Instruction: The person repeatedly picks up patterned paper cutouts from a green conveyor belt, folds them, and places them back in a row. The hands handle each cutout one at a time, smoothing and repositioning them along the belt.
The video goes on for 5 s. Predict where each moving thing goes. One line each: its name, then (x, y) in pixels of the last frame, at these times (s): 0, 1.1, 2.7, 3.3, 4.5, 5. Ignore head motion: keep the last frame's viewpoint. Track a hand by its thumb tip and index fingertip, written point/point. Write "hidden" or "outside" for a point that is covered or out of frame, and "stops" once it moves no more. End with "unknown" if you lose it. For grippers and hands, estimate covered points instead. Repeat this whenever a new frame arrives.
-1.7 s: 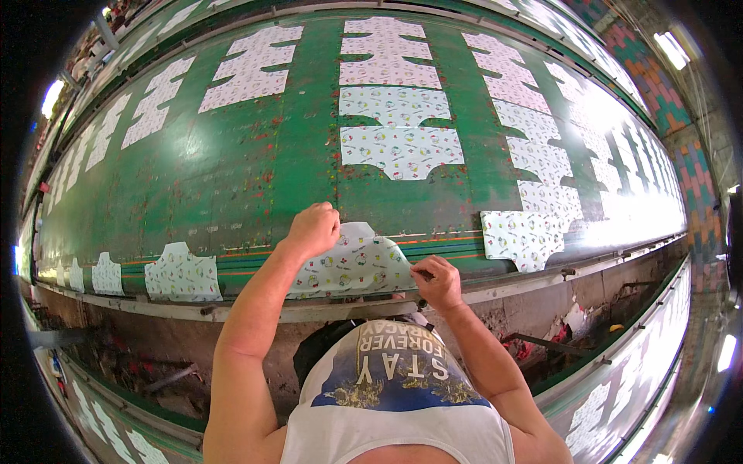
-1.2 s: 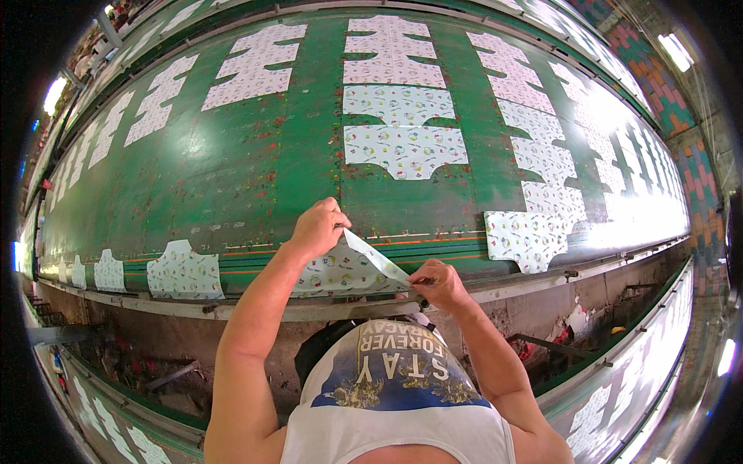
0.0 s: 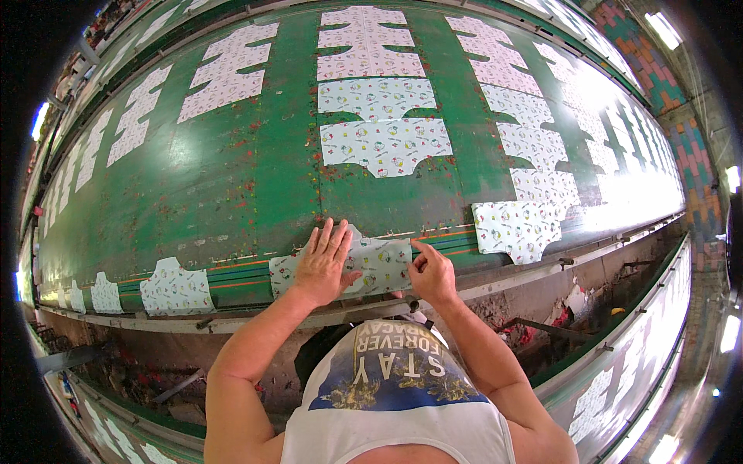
light blue patterned cutout: (377, 96) (377, 96) (370, 136) (386, 156) (469, 211) (514, 233)
left hand: (357, 272)/(349, 232) (404, 247)/(401, 208) (347, 148)/(350, 130) (323, 150)/(319, 139) (402, 185)/(409, 177) (470, 226)/(464, 217)
right hand: (410, 266)/(413, 243) (465, 229)/(463, 216) (419, 182)/(417, 178) (441, 134)/(440, 133) (524, 237)/(523, 228) (550, 218)/(549, 212)

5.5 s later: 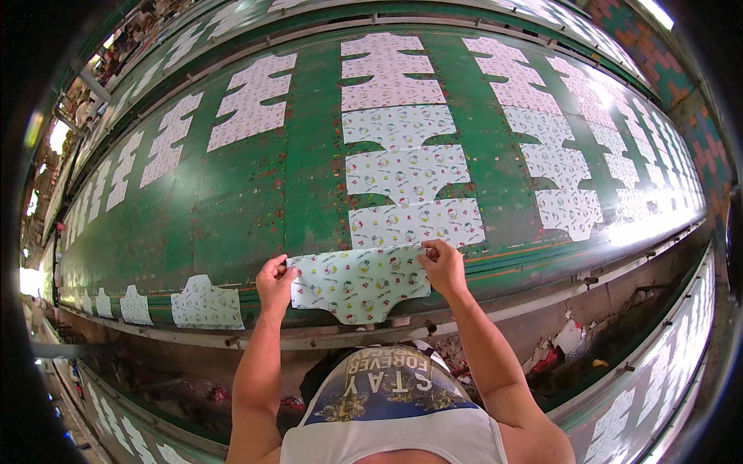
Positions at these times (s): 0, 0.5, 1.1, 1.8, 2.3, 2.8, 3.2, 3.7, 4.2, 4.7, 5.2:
light blue patterned cutout: (360, 282) (365, 281) (387, 278) (538, 255) (545, 253) stops
stack of light blue patterned cutouts: (351, 282) (365, 284) (386, 281) (538, 258) (546, 255) stops
light blue patterned cutout: (416, 224) (416, 224) (416, 224) (416, 224) (416, 224) (401, 235) (386, 309) (387, 234) (382, 234) (366, 279) (367, 291)
left hand: (294, 269)/(286, 255) (309, 275)/(297, 258) (312, 263)/(314, 258) (495, 262)/(494, 255) (412, 310)/(415, 286) (361, 305)/(358, 291) (411, 317)/(422, 308) (344, 198)/(348, 185) (309, 235)/(307, 228) (313, 294)/(297, 271) (314, 312)/(308, 292)
right hand: (420, 259)/(423, 245) (419, 264)/(419, 249) (454, 287)/(456, 274) (586, 230)/(588, 220) (479, 211)/(478, 204) (456, 242)/(455, 239) (440, 334)/(443, 332) (442, 281)/(429, 265) (454, 219)/(451, 198) (431, 284)/(428, 266) (432, 296)/(429, 281)

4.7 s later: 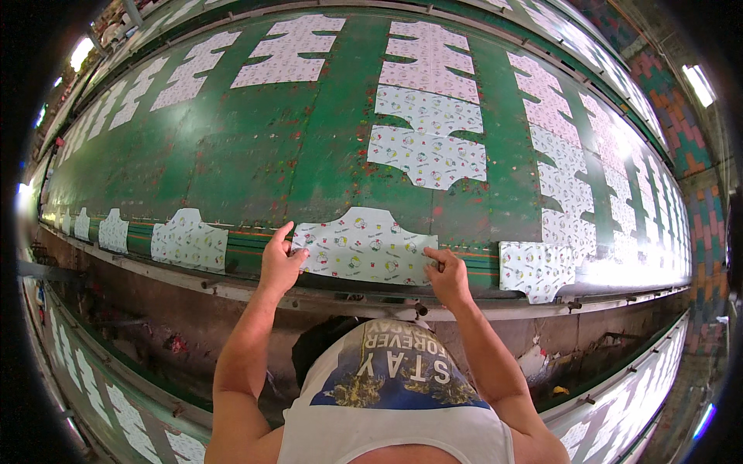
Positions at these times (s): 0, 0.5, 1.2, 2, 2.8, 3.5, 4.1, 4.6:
light blue patterned cutout: (365, 248) (364, 261) (363, 265) (363, 267) (367, 269) (362, 249) (362, 262) (357, 262)
left hand: (306, 253)/(294, 226) (302, 271)/(301, 250) (304, 277)/(300, 254) (305, 280)/(300, 257) (311, 272)/(320, 257) (296, 252)/(295, 229) (298, 271)/(296, 248) (299, 271)/(297, 247)
right hand: (426, 269)/(427, 251) (424, 282)/(425, 266) (424, 288)/(423, 273) (425, 288)/(426, 270) (425, 276)/(426, 268) (431, 268)/(433, 252) (428, 282)/(430, 265) (419, 288)/(416, 272)

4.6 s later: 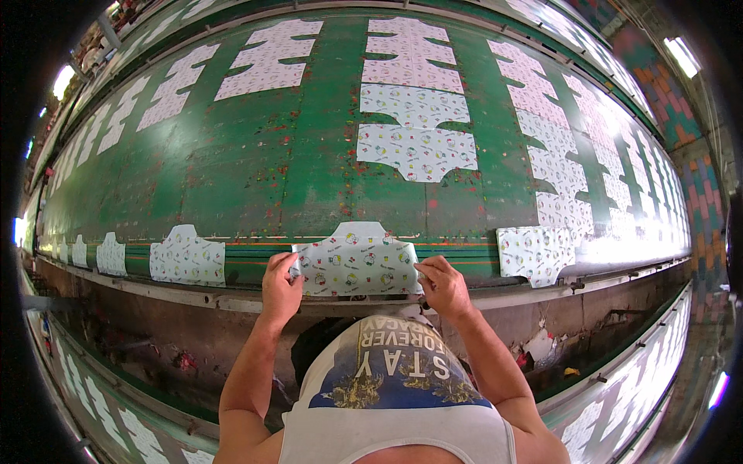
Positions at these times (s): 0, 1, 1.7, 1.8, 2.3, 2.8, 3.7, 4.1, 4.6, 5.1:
light blue patterned cutout: (414, 106) (414, 106) (414, 106) (414, 106) (414, 106) (414, 106) (414, 106) (414, 106) (400, 106) (419, 176)
left hand: (300, 277)/(295, 253) (300, 275)/(299, 252) (299, 276)/(298, 254) (299, 276)/(297, 252) (378, 276)/(368, 235) (399, 252)/(385, 209) (402, 243)/(382, 210) (405, 252)/(386, 216) (393, 165)/(389, 138) (363, 152)/(362, 146)
right hand: (421, 282)/(416, 267) (427, 277)/(423, 262) (428, 278)/(424, 262) (428, 278)/(424, 262) (428, 276)/(424, 260) (454, 264)/(453, 252) (505, 162)/(505, 161) (458, 113)/(462, 111) (438, 135)/(437, 134) (483, 167)/(478, 162)

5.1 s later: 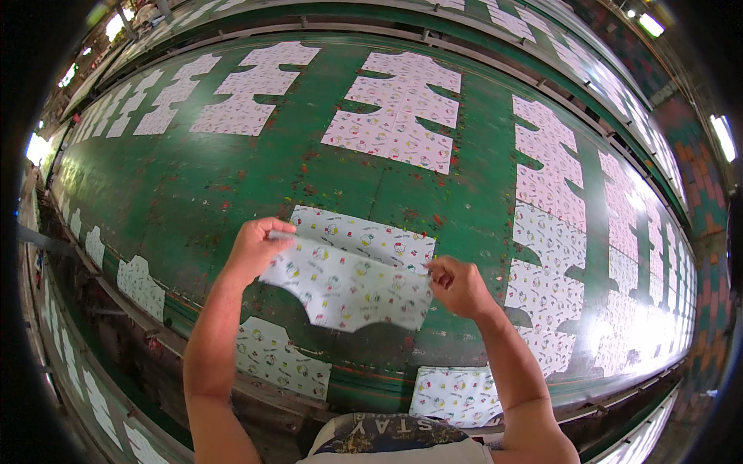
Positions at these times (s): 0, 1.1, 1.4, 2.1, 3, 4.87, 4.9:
stack of light blue patterned cutouts: (456, 397) (456, 397) (456, 397) hidden (456, 374) (594, 365) (594, 365)
light blue patterned cutout: (348, 282) (325, 272) (393, 296) (457, 378) (456, 369) (595, 363) (595, 363)
left hand: (289, 244)/(291, 234) (298, 213)/(308, 206) (303, 242)/(311, 238) (411, 373)/(413, 358) (410, 361)/(407, 343) outside/(601, 454) outside/(599, 453)
right hand: (435, 285)/(431, 278) (344, 341)/(345, 333) (485, 353)/(481, 342) (523, 374)/(525, 367) (512, 373)/(517, 358) (570, 338)/(569, 331) (567, 336)/(565, 329)

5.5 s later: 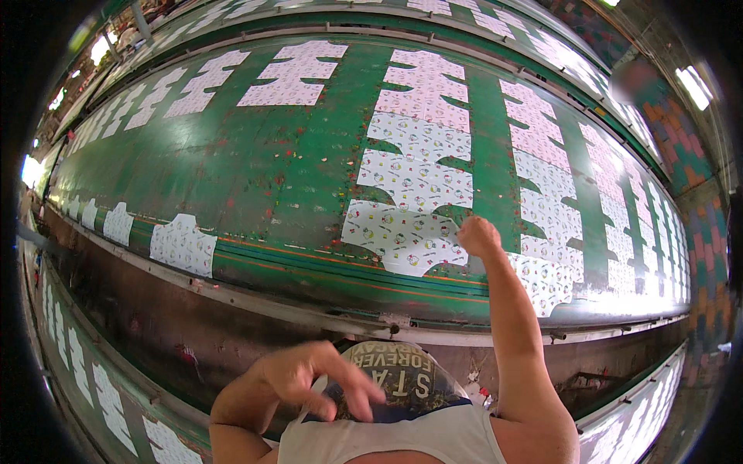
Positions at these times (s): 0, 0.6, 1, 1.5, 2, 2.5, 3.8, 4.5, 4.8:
light blue patterned cutout: (405, 237) (345, 309) (291, 272) (351, 243) (350, 272) (348, 282) (347, 284) (363, 286) (365, 287)
left hand: (331, 423)/(382, 397) (336, 312)/(343, 306) (247, 240)/(252, 226) (280, 230)/(274, 209) (283, 271)/(283, 268) (280, 285)/(282, 282) (279, 289)/(282, 283) (338, 319)/(342, 317) (317, 303)/(322, 300)
right hand: (461, 232)/(462, 230) (391, 305)/(361, 282) (324, 333)/(320, 323) (423, 242)/(428, 225) (408, 293)/(408, 275) (406, 303)/(408, 288) stops

